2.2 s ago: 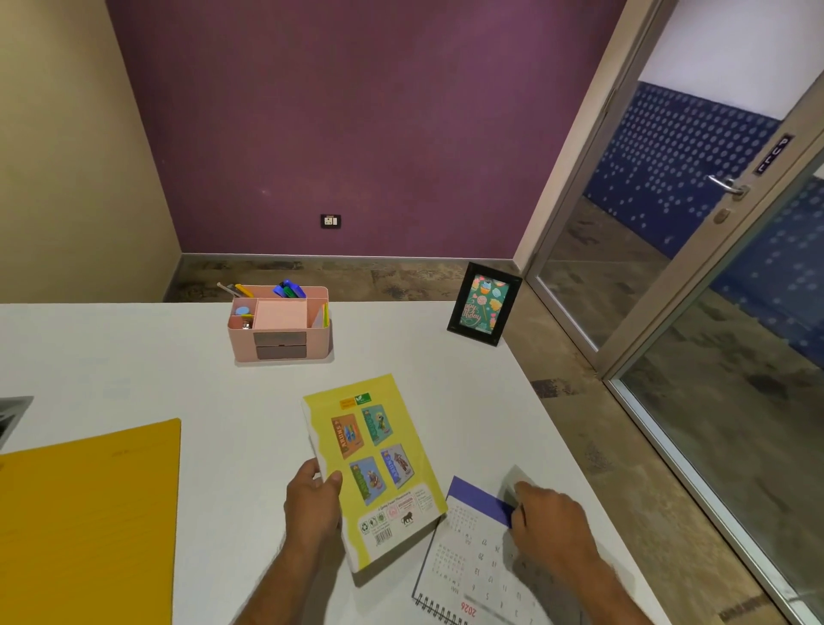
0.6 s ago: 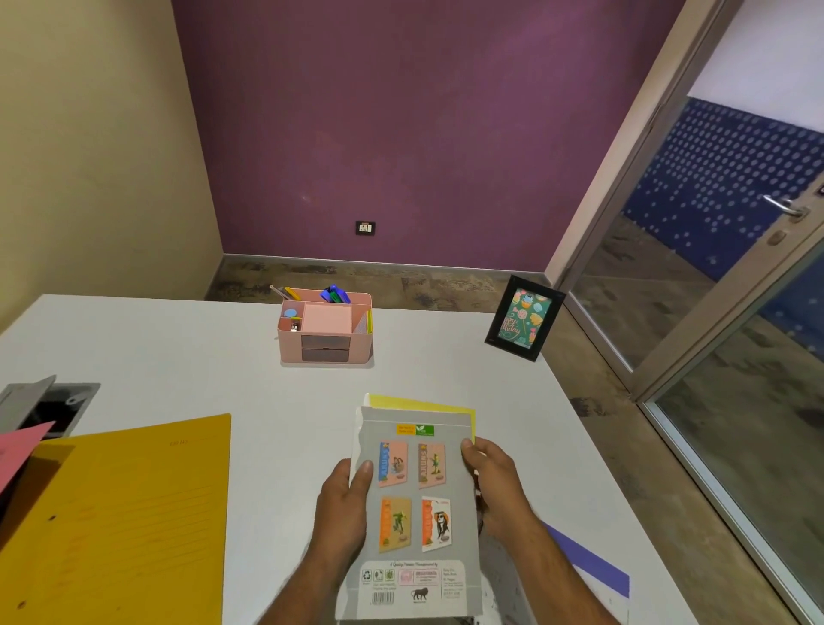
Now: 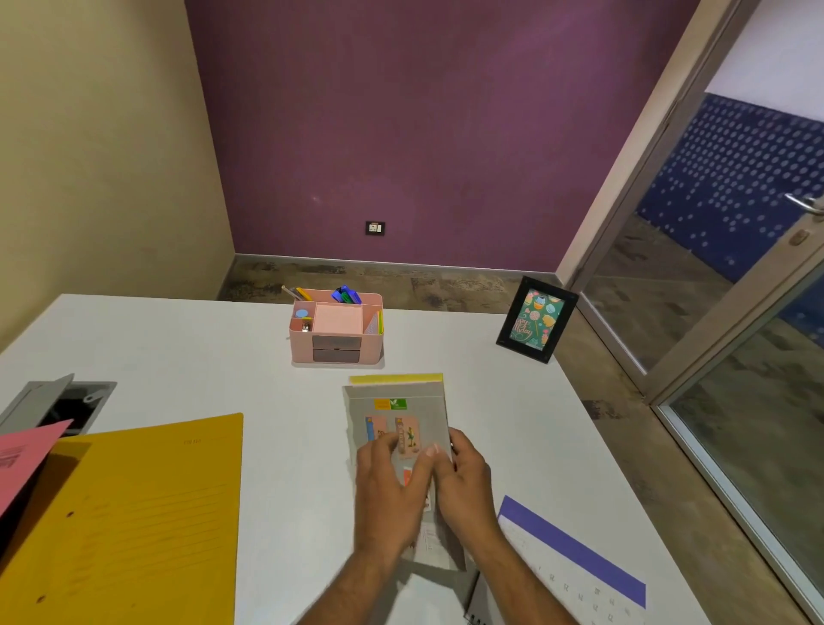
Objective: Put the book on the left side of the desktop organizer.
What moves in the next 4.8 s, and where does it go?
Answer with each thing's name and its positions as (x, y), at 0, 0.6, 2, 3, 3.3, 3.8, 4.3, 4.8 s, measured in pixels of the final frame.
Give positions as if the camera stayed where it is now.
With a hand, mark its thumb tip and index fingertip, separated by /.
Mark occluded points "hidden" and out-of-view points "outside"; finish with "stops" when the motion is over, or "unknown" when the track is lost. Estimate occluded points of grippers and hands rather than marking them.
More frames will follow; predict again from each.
yellow notebook: (397, 380) (396, 464) (361, 445) (227, 335) (226, 342) (217, 338) (214, 346) (214, 346)
grey notebook: (403, 464) (349, 444) hidden hidden hidden hidden hidden hidden
pink folder: (23, 461) (23, 461) (23, 461) (23, 461) (23, 461) (23, 461) outside outside
left hand: (429, 447)/(398, 429) (376, 447)/(378, 431) (294, 485)/(302, 462) (180, 357)/(187, 356) (182, 367)/(179, 375) (184, 357)/(168, 348) (85, 445)/(30, 423) (2, 467)/(12, 461)
right hand: (431, 448)/(423, 430) (416, 463)/(423, 428) (391, 487)/(384, 453) (257, 368)/(255, 363) (253, 373)/(263, 373) (244, 365)/(269, 357) (214, 416)/(230, 415) (192, 476)/(191, 487)

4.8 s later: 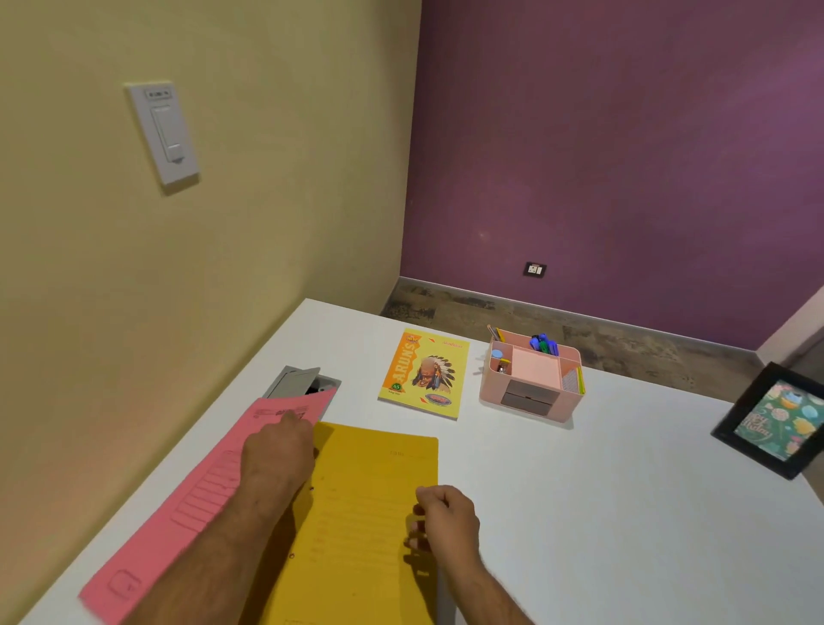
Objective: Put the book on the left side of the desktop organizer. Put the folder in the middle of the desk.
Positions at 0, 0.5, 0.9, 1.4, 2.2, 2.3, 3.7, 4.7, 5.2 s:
pink folder: (206, 496) (425, 398) (533, 491) (546, 517) (530, 543) (532, 539) (569, 516) (676, 461) (672, 443)
yellow folder: (358, 528) (358, 528) (358, 528) (358, 528) (366, 532) (371, 529) (568, 443) (769, 471) (744, 443)
left hand: (301, 442)/(303, 438) (427, 412)/(444, 393) (485, 497)/(486, 468) (349, 515)/(301, 475) (333, 574)/(277, 530) (338, 575)/(295, 537) (479, 521)/(479, 479) (615, 481)/(604, 462) (630, 455)/(618, 446)
right hand: (421, 496)/(417, 505) (544, 490)/(499, 510) (597, 514)/(566, 519) (600, 583)/(588, 552) (588, 597)/(578, 564) (587, 598)/(578, 564) (610, 571)/(634, 548) (751, 546)/(755, 527) (746, 497)/(749, 483)

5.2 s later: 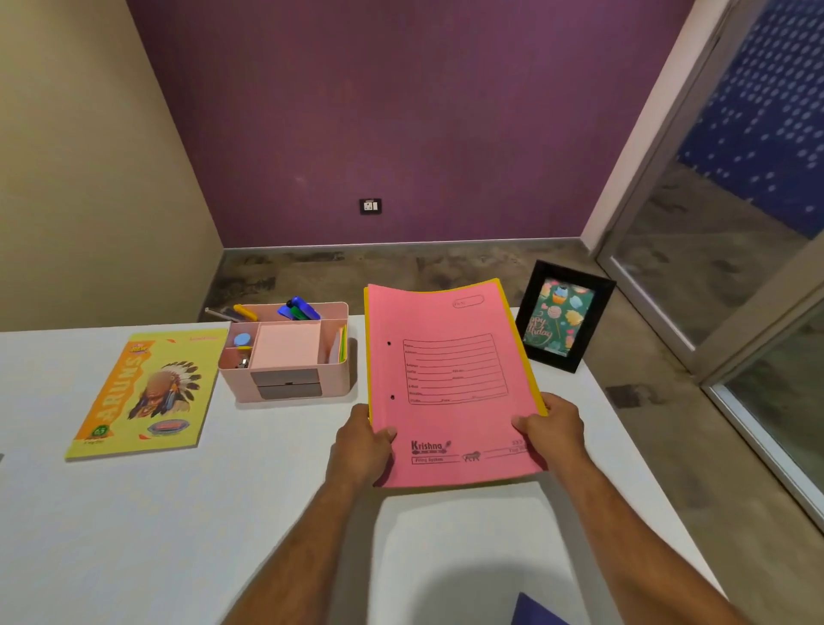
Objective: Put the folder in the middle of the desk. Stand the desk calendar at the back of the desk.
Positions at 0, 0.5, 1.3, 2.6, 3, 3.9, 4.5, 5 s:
yellow folder: (523, 354) (505, 374) (513, 394) stops
spiral desk calendar: (537, 613) (537, 613) (537, 613) outside outside outside outside outside
left hand: (392, 423)/(381, 415) (390, 431)/(369, 430) (453, 515)/(417, 465) outside outside outside outside outside
right hand: (517, 421)/(517, 405) (502, 422)/(509, 418) (511, 480)/(558, 437) outside outside outside outside outside/(383, 606)

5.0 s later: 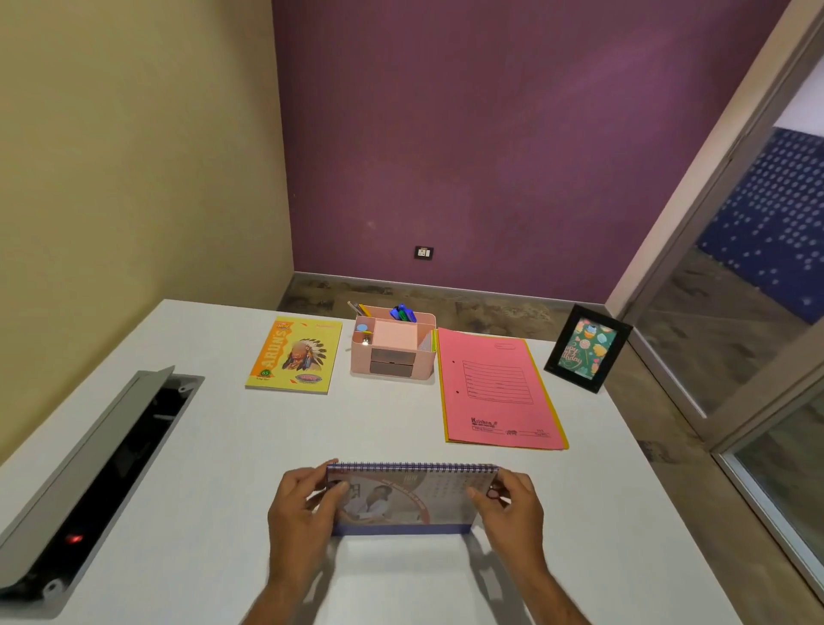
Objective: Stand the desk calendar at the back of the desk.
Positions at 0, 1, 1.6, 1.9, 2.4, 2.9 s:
spiral desk calendar: (409, 499) (398, 514) (280, 382) (221, 309) (194, 308) (187, 317)
left hand: (340, 492)/(336, 467) (315, 549)/(323, 493) (203, 419)/(203, 384) (153, 351)/(148, 321) (140, 345)/(131, 323) (142, 355)/(131, 337)
right hand: (471, 495)/(481, 470) (455, 538)/(454, 503) (341, 389)/(335, 367) (283, 326)/(281, 307) (249, 318)/(245, 303) (241, 325)/(238, 310)

